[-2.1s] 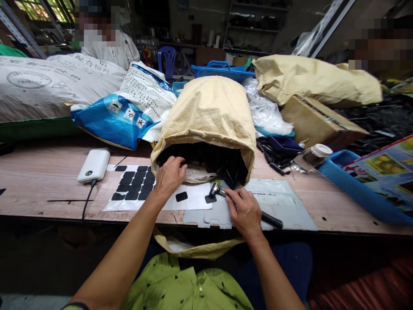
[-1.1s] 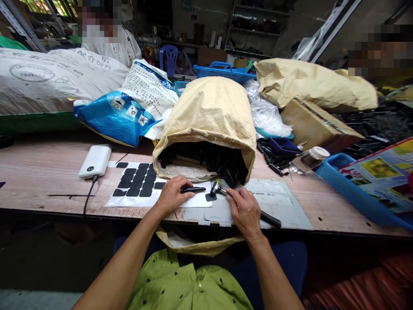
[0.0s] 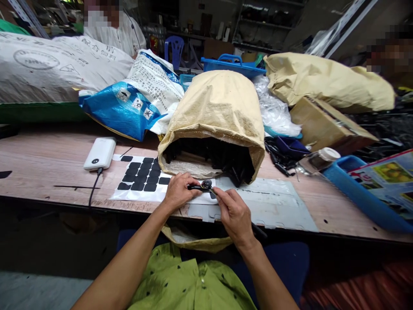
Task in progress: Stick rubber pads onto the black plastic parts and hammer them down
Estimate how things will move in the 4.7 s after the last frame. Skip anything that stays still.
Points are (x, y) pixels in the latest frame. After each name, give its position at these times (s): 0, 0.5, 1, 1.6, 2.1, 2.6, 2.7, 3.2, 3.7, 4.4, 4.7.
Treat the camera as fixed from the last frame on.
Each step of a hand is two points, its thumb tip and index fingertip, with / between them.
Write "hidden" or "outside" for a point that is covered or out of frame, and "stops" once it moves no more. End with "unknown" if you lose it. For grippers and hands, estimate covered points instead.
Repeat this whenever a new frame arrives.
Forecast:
small hammer with black handle: (230, 204) (245, 202) (247, 202) (246, 202) (248, 202) (248, 203) (248, 202) (247, 202) (231, 204) (245, 204) (246, 203)
long black plastic part: hidden hidden hidden hidden hidden (223, 167) (212, 172) (204, 191) stops
left hand: (200, 191)/(200, 186) (198, 190)/(201, 185) (199, 196)/(204, 192) (184, 233)/(182, 241) (223, 188)/(220, 188) (221, 171)/(219, 168) (211, 176)/(209, 173) (201, 192)/(201, 188) stops
right hand: (223, 196)/(216, 185) (236, 195)/(232, 188) (236, 195)/(232, 189) (236, 195)/(233, 189) (235, 195)/(233, 188) (236, 196)/(233, 189) (236, 196)/(234, 189) (237, 194)/(234, 188) (221, 199)/(213, 187) (234, 194)/(229, 184) (236, 194)/(232, 187)

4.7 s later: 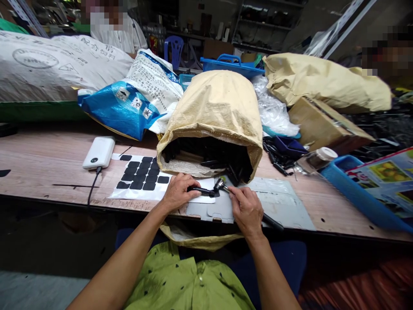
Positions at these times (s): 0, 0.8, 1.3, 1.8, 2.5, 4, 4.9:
long black plastic part: hidden hidden hidden (207, 162) (199, 190) (197, 185) hidden
left hand: (199, 192)/(200, 188) (186, 231)/(183, 239) (204, 236)/(199, 237) (209, 164)/(208, 162) (199, 193)/(200, 188) (196, 182)/(195, 191) unknown

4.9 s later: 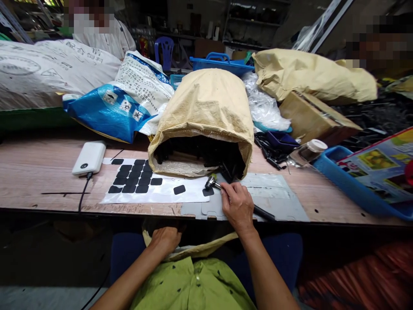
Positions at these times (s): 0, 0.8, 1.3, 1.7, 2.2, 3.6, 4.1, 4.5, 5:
small hammer with black handle: (236, 196) (236, 197) (236, 198) (238, 198) (216, 201) (235, 198) stops
long black plastic part: hidden hidden (187, 183) (193, 187) (188, 186) (200, 233) hidden hidden hidden
right hand: (224, 190)/(221, 184) (224, 190)/(222, 184) (224, 190)/(222, 184) (226, 187)/(224, 180) (207, 193)/(201, 185) (224, 191)/(220, 184) stops

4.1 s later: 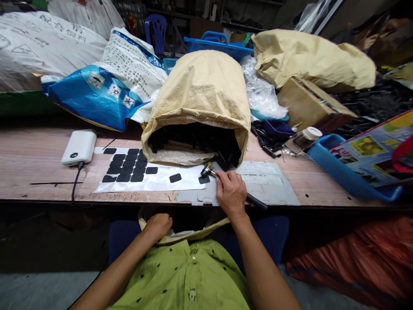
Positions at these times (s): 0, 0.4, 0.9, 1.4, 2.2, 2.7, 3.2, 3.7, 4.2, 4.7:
small hammer with black handle: (230, 186) (231, 186) (231, 186) (230, 188) (232, 185) (213, 192) (228, 188) (230, 191) stops
long black plastic part: hidden hidden hidden hidden (192, 177) (187, 177) (191, 177) (189, 172) (189, 216) hidden
right hand: (219, 179)/(217, 172) (219, 179)/(217, 172) (218, 181)/(216, 174) (219, 181)/(216, 174) (221, 177)/(217, 168) (205, 185)/(196, 174) (218, 180)/(212, 170) (221, 182)/(216, 175) stops

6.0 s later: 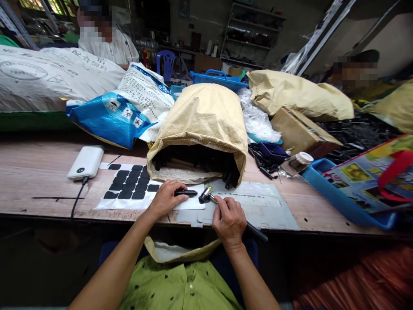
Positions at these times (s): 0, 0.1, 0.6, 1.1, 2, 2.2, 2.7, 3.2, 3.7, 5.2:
small hammer with black handle: (230, 213) (230, 213) (222, 211) (213, 212) (229, 208) (232, 209) (232, 209) (233, 208) (237, 212) (237, 212)
long black plastic part: (186, 193) (187, 193) (187, 194) (187, 194) (187, 195) (187, 194) (195, 242) hidden hidden hidden
left hand: (187, 195)/(188, 191) (186, 195)/(188, 191) (187, 196)/(188, 191) (189, 197)/(189, 192) (188, 197)/(189, 192) (188, 197)/(189, 193) (192, 237)/(197, 236) (181, 242)/(182, 241) (221, 198)/(219, 187) (223, 209)/(228, 200)
right hand: (221, 206)/(216, 196) (221, 206)/(216, 196) (215, 199)/(210, 191) (207, 201)/(201, 190) (221, 197)/(215, 188) (224, 199)/(218, 191) (224, 200)/(218, 192) (223, 201)/(218, 192) (214, 195)/(217, 178) (212, 198)/(210, 180)

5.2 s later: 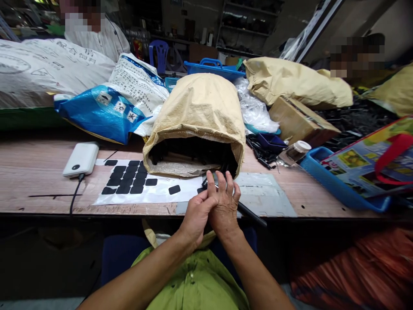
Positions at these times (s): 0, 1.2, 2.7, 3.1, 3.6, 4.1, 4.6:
small hammer with black handle: (235, 202) (235, 202) (231, 207) (228, 211) (210, 210) (212, 213) (245, 209)
left hand: (221, 199)/(226, 190) (175, 159)/(165, 147) (193, 190)/(198, 174) (193, 195)/(194, 191) (190, 195)/(190, 193) (188, 195)/(191, 192) (189, 183)/(187, 194)
right hand: (210, 189)/(208, 172) (214, 157)/(227, 145) (227, 199)/(225, 202) (225, 204)/(223, 193) (209, 210)/(201, 192) (213, 212)/(205, 194) (242, 206)/(235, 197)

